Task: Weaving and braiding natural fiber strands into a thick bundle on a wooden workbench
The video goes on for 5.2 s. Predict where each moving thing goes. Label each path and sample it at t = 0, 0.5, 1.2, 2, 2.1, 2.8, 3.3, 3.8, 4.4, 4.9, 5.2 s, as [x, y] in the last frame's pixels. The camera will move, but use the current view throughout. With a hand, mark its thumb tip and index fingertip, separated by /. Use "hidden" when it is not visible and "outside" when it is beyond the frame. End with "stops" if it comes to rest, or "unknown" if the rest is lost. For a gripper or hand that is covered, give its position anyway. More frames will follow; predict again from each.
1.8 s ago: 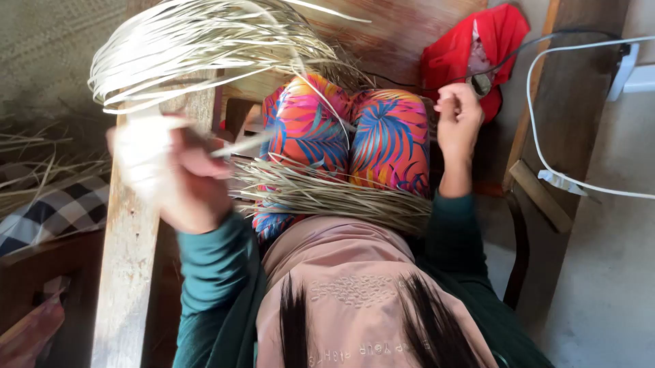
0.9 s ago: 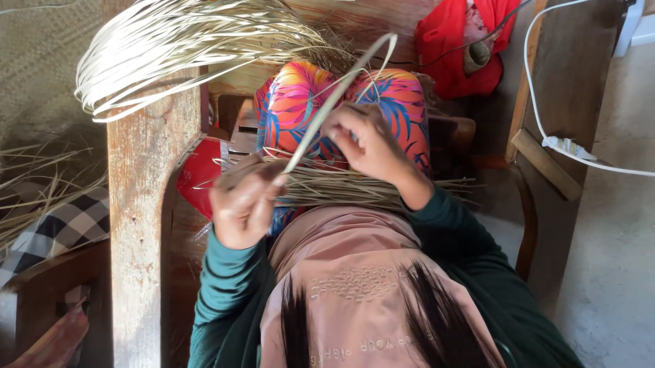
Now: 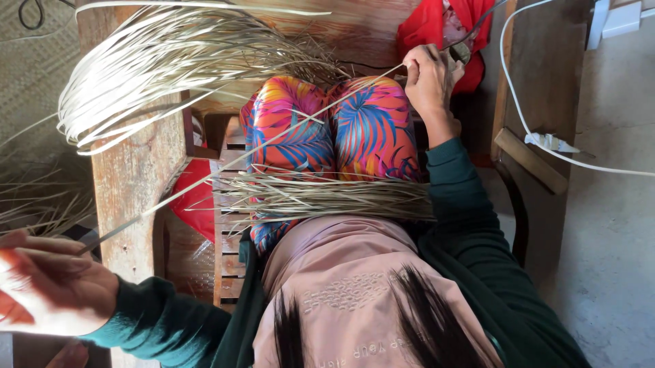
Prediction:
thin pale fiber strand: [241, 158] [146, 69] [284, 63] [291, 104] [275, 127] [245, 91] [219, 162] [294, 163] [290, 91] [293, 123] [249, 150]
left hand: [1, 255]/[37, 245] [149, 193]/[184, 183] [281, 163]/[294, 159] [221, 198]/[235, 198] [171, 200]/[186, 200] [220, 175]/[231, 175] [2, 286]/[5, 269] [237, 203]/[231, 195] [264, 173]/[270, 177] [265, 211]/[280, 209] [91, 253]/[117, 240]
right hand: [415, 69]/[407, 67] [409, 47]/[406, 60] [295, 157]/[289, 159] [302, 124]/[300, 128] [319, 96]/[312, 98] [304, 111]/[294, 114] [404, 49]/[400, 51] [368, 78]/[357, 69] [331, 110]/[317, 102] [304, 157]/[305, 166] [350, 89]/[348, 99]

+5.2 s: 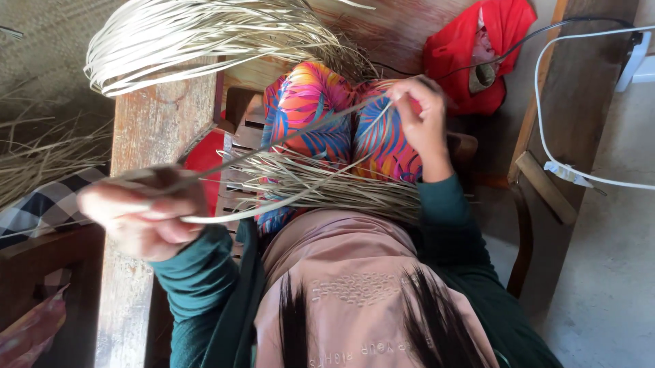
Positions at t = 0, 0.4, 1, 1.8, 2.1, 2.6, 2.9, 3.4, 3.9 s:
thin pale fiber strand: [297, 133] [266, 63] [380, 139] [366, 133] [360, 143] [348, 154] [353, 151] [365, 204] [365, 189]
left hand: [138, 207]/[160, 199] [151, 131]/[149, 135] [323, 186]/[321, 196] [229, 201]/[233, 207] [210, 201]/[213, 216] [214, 223]/[211, 228] [198, 220]/[200, 228] [221, 192]/[221, 196] [265, 158]/[262, 158]
right hand: [398, 92]/[393, 101] [421, 95]/[414, 94] [452, 69]/[428, 74] [485, 63]/[460, 57] [477, 64]/[449, 53] [440, 65]/[417, 68] [454, 82]/[438, 88] [484, 201]/[480, 210] [490, 209]/[494, 220]

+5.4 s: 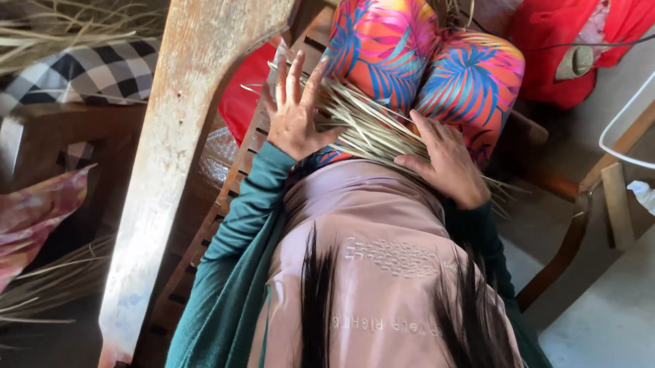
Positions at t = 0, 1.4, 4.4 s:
left hand: [346, 137]/[325, 63] [267, 65]/[286, 55] outside
right hand: [398, 162]/[413, 114] [371, 175]/[381, 111] [432, 149]/[430, 121]

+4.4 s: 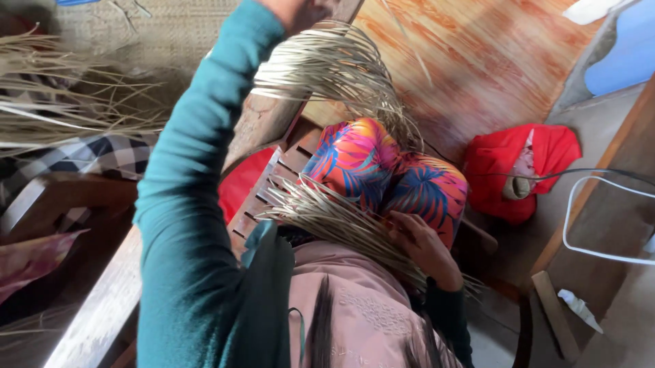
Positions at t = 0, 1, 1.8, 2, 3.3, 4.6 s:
thin pale fiber strand: hidden [231, 114] [223, 151] [240, 143] [327, 131] [461, 139]
bundle of short dried fiber strips: [353, 230] [365, 237] stops
left hand: [318, 29]/[319, 23] [326, 146]/[332, 144] [368, 201]/[366, 200] [364, 203]/[367, 204] [158, 137]/[140, 159] [420, 179]/[425, 176]
right hand: [390, 235]/[389, 214] [372, 205]/[367, 179] [376, 200]/[373, 201] [380, 196]/[378, 203] [495, 180]/[491, 179] [413, 188]/[420, 184]

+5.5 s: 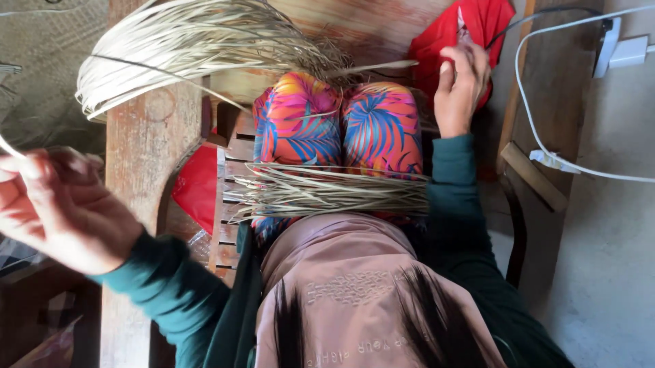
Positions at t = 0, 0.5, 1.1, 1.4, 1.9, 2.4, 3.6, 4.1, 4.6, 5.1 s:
thin pale fiber strand: [174, 74] [411, 76] [348, 147] [346, 148] [359, 177] [359, 207] [361, 198] [356, 198] hidden hidden
bundle of short dried fiber strips: [336, 192] [336, 192] [336, 192] [336, 192] [336, 192] [336, 192] [336, 192] [336, 192] [336, 192] [353, 197]
left hand: [36, 164]/[39, 170] [339, 170]/[343, 166] [238, 228]/[237, 222] [224, 235]/[230, 243] [198, 209]/[199, 215] [220, 185]/[205, 185] [257, 183]/[255, 177] [249, 186]/[250, 179] [278, 188]/[256, 172] [375, 214]/[379, 171]
right hand: [447, 68]/[443, 54] [407, 98]/[389, 109] [446, 68]/[426, 71] [445, 66]/[424, 73] [482, 130]/[466, 150] [483, 194]/[465, 212] [474, 201]/[465, 204] [489, 207]/[480, 202] [474, 239]/[473, 242] [465, 215]/[463, 211]

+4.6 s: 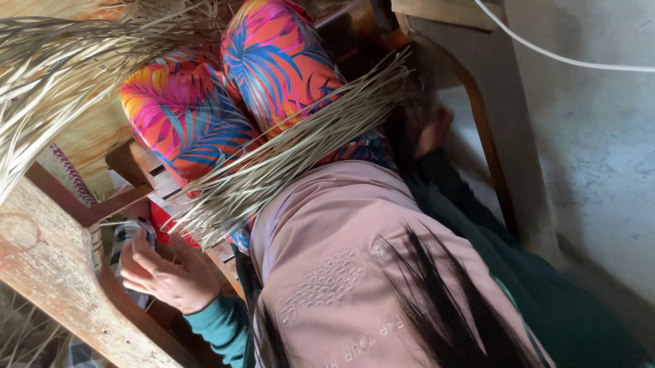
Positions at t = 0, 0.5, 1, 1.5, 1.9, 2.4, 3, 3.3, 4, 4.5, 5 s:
bundle of short dried fiber strips: [297, 151] [299, 145] [304, 143] [286, 148] [283, 148] [285, 152] [291, 153] [288, 157] [302, 157] [268, 143] [252, 148]
left hand: [171, 233]/[141, 232] [305, 168]/[278, 122] [317, 154]/[299, 112] [373, 89]/[378, 84] [387, 93]/[386, 83] [372, 97]/[371, 98] [372, 103]/[370, 94] [383, 116]/[372, 73] [263, 211]/[252, 197] [219, 230]/[170, 207] [127, 285]/[130, 261]
right hand: [435, 106]/[436, 109] [392, 107]/[387, 103] [399, 93]/[394, 84] [389, 91]/[391, 85] [404, 89]/[400, 92] [402, 79]/[398, 79] [432, 97]/[436, 93] [416, 149]/[422, 151] [310, 184]/[277, 174] [295, 167]/[274, 154] [241, 234]/[181, 189]

